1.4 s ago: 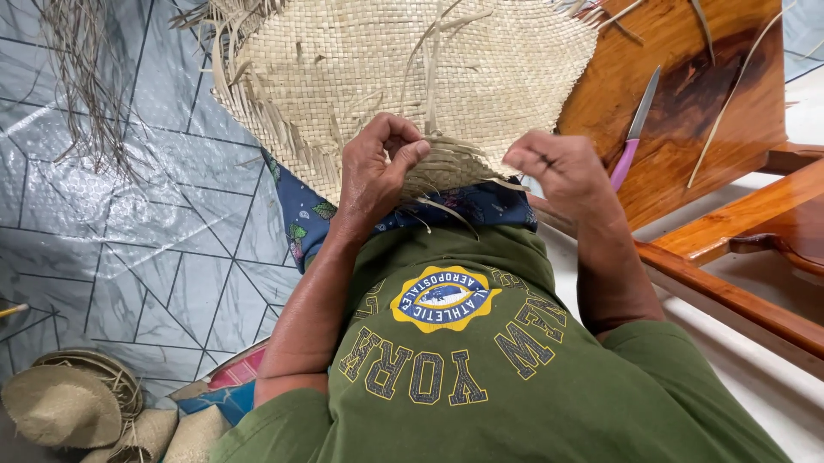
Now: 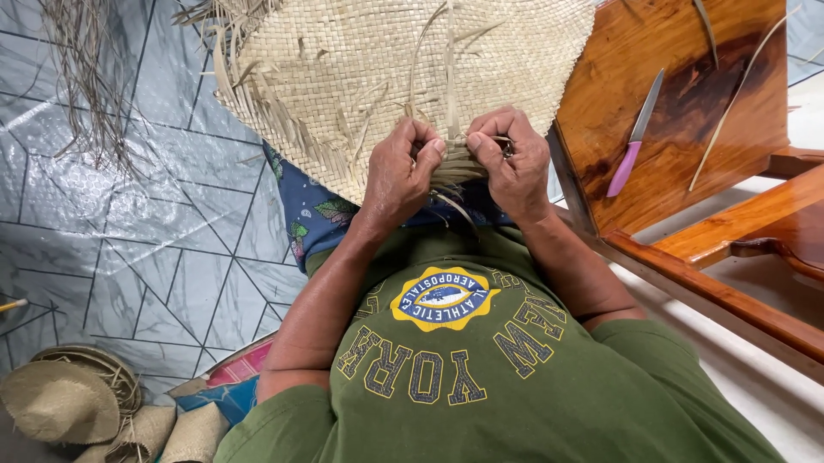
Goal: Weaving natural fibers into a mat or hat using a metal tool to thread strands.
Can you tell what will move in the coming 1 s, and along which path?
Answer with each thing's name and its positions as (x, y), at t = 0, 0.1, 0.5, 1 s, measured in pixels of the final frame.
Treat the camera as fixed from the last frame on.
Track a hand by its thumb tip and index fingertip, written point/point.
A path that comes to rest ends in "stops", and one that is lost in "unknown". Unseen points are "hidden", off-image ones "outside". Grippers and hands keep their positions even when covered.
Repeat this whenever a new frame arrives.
left hand: (439, 142)/(436, 150) (439, 144)/(438, 150) (463, 172)/(449, 151) (449, 153)/(440, 148)

